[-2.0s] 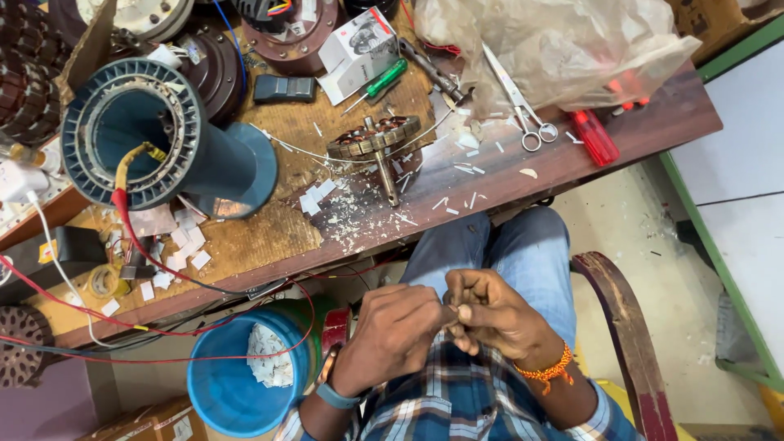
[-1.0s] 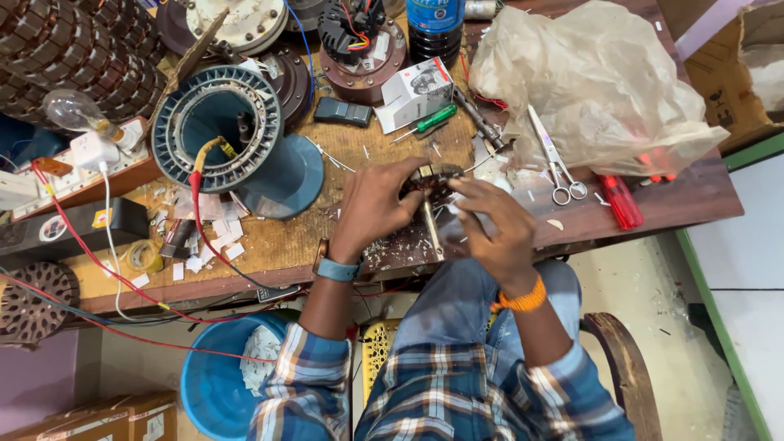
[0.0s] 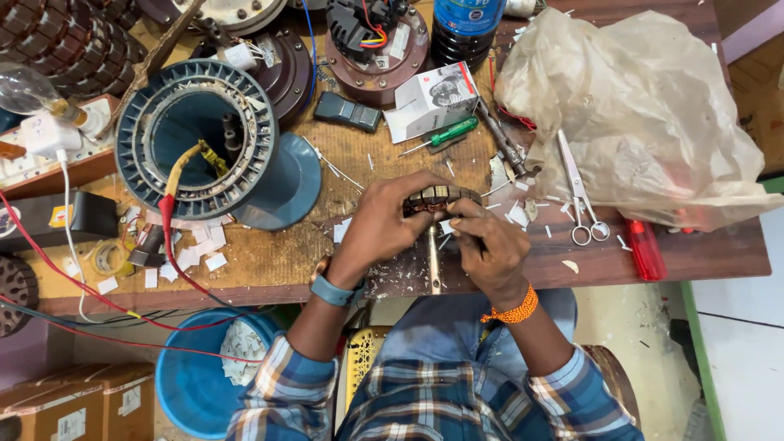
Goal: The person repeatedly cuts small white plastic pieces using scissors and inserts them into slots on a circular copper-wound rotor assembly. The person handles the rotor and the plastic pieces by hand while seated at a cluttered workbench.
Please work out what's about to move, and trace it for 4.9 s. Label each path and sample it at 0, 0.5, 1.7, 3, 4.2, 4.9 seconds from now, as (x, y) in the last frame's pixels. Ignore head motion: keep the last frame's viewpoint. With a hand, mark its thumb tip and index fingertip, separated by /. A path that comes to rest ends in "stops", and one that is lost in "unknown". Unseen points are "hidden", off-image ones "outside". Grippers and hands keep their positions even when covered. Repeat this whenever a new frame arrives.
copper-wound rotor with shaft: (436, 201) (433, 213) (452, 213) (459, 214) (459, 201) (447, 206)
small white plastic piece: (447, 227) (440, 239) (460, 220) (481, 218) hidden hidden
left hand: (434, 215)/(449, 183) (435, 224)/(443, 185) (452, 228)/(449, 197) (475, 228)/(458, 206) (473, 208)/(470, 172) (448, 217)/(463, 174)
right hand: (456, 221)/(461, 220) (450, 232)/(454, 233) (470, 226)/(472, 213) (495, 230)/(489, 218) (497, 196)/(486, 193) (472, 207)/(473, 166)

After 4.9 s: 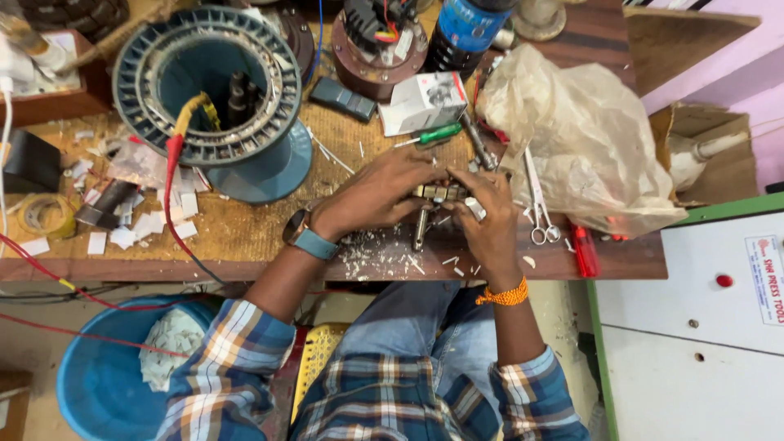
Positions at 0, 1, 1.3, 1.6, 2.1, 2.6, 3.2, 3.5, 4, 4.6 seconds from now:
copper-wound rotor with shaft: (435, 195) (433, 194) (435, 194) (437, 194) (420, 187) stops
steel scissors: (537, 198) (537, 198) (537, 198) (537, 198) (537, 198) (537, 198) (537, 202) (536, 254) (499, 311) (449, 321)
small white plastic piece: hidden hidden hidden hidden hidden hidden hidden (356, 264) (433, 280) (435, 286)
left hand: (426, 210)/(446, 170) (430, 215)/(425, 184) (421, 224)/(416, 201) (415, 227)/(429, 200) (357, 216)/(350, 193) (343, 217)/(344, 194) (334, 276)/(350, 261) (362, 263)/(367, 256) (426, 282)/(426, 269) (435, 278)/(434, 276)
right hand: (446, 204)/(454, 166) (447, 211)/(451, 176) (451, 217)/(452, 189) (447, 216)/(447, 191) (533, 262)/(527, 248) (551, 289)/(544, 278) (532, 234)/(552, 216) (533, 296)/(558, 261) (467, 354)/(464, 318) (436, 374)/(415, 342)

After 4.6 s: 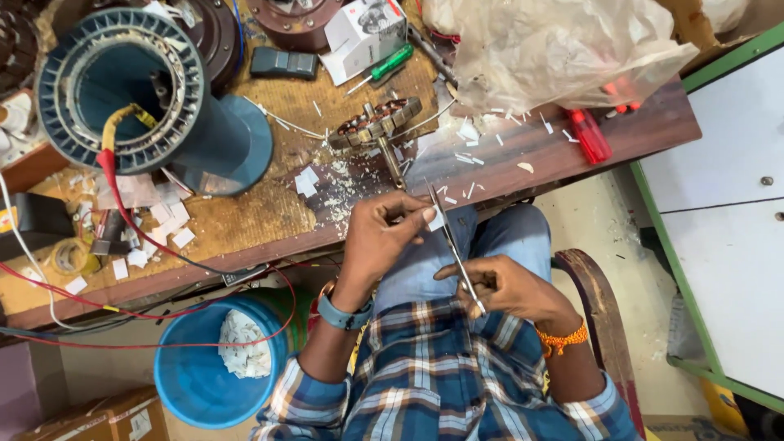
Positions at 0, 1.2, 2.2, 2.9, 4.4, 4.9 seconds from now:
steel scissors: (453, 249) (494, 204) (534, 200) (428, 249) (428, 245) (433, 241)
small white plastic piece: (435, 219) (442, 250) (443, 224) (404, 208) (401, 194) (399, 191)
left hand: (431, 211)/(432, 210) (442, 257)/(436, 244) (441, 234)/(440, 207) (399, 202)/(398, 198) (388, 193)/(394, 186) (386, 191)/(395, 187)
right hand: (458, 302)/(437, 279) (453, 248)/(451, 229) (456, 230)/(462, 214) (436, 309)/(414, 283) (438, 316)/(422, 275) (447, 302)/(442, 287)

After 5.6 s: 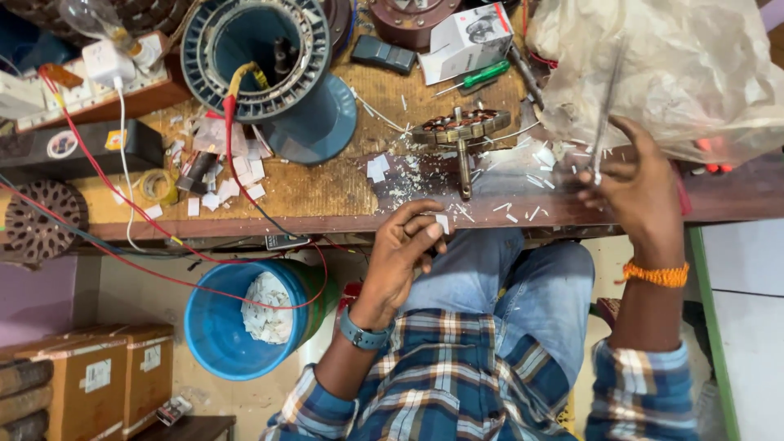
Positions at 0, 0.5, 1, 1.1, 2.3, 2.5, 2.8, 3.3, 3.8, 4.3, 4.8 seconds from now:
steel scissors: (603, 129) (561, 235) (485, 260) (485, 260) (626, 122) stops
small white plastic piece: (442, 224) (462, 206) (471, 216) (471, 216) (472, 235) (469, 230) (480, 244) (480, 235) (498, 236) (491, 263) (480, 253)
left hand: (437, 227)/(438, 213) (454, 206)/(459, 190) (463, 211)/(466, 206) (464, 212)/(467, 207) (465, 234)/(463, 234) (461, 231)/(461, 228) (472, 244)/(474, 241) (474, 243)/(471, 236) (489, 241)/(495, 227) (483, 262)/(484, 260) (468, 253)/(475, 246)
right hand: (589, 176)/(612, 123) (543, 301)/(534, 261) (478, 319)/(460, 285) (477, 323)/(460, 286) (497, 242)/(492, 220) (477, 237)/(477, 222) (489, 249)/(494, 239) (484, 229)/(482, 227) (501, 234)/(507, 226) (490, 261)/(506, 262) (486, 254)/(483, 247)

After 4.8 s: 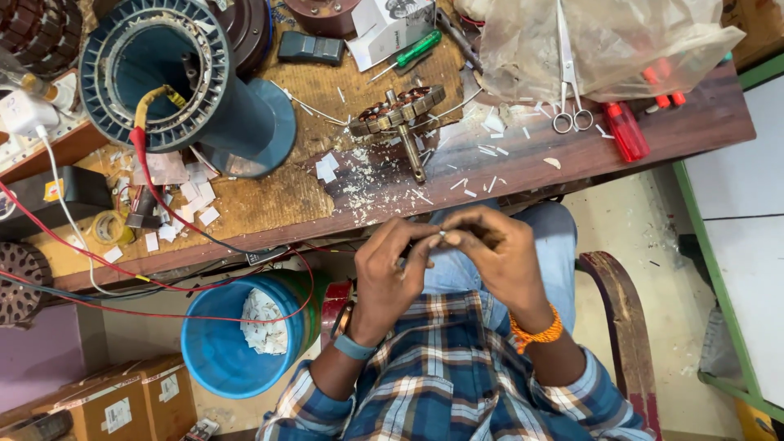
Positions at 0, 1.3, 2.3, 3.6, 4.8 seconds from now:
copper-wound rotor with shaft: (397, 111) (397, 111) (409, 124) (420, 105) (420, 115)
small white plastic piece: (442, 234) (443, 262) (610, 219) (431, 138) (448, 129)
left hand: (429, 236)/(435, 228) (444, 267)/(438, 258) (401, 142)/(408, 107) (418, 128)/(430, 90) (422, 137)/(420, 107)
right hand: (449, 234)/(447, 227) (452, 260)/(456, 260) (610, 230)/(610, 217) (436, 131)/(442, 125) (453, 129)/(460, 121)

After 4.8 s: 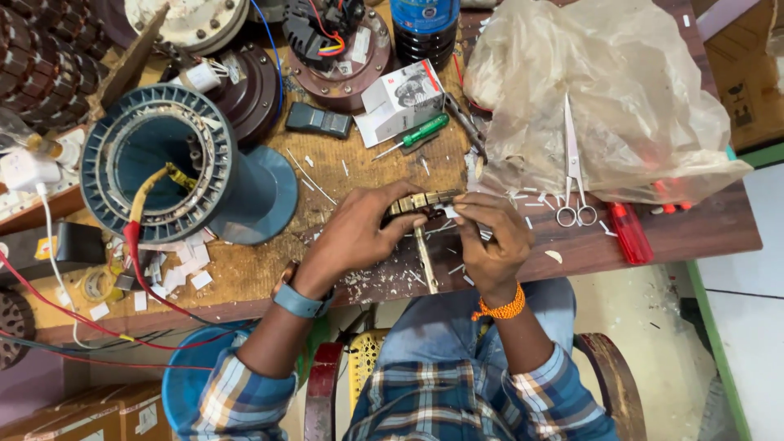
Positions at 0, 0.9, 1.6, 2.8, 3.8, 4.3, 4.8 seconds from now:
copper-wound rotor with shaft: (423, 205) (423, 203) (430, 198) (414, 244) (422, 245) (423, 243) (418, 238)
small white plastic piece: (451, 212) (432, 209) hidden hidden hidden hidden hidden
left hand: (424, 220)/(424, 187) (429, 219)/(424, 182) (434, 215)/(429, 177) (408, 264)/(406, 218) (418, 266)/(408, 239) (417, 277)/(409, 227) (425, 262)/(434, 235)
right hand: (455, 212)/(464, 206) (451, 211)/(444, 201) (447, 218)/(442, 207) (431, 252)/(432, 218) (439, 253)/(437, 233) (467, 259)/(470, 226) (518, 221)/(516, 212)

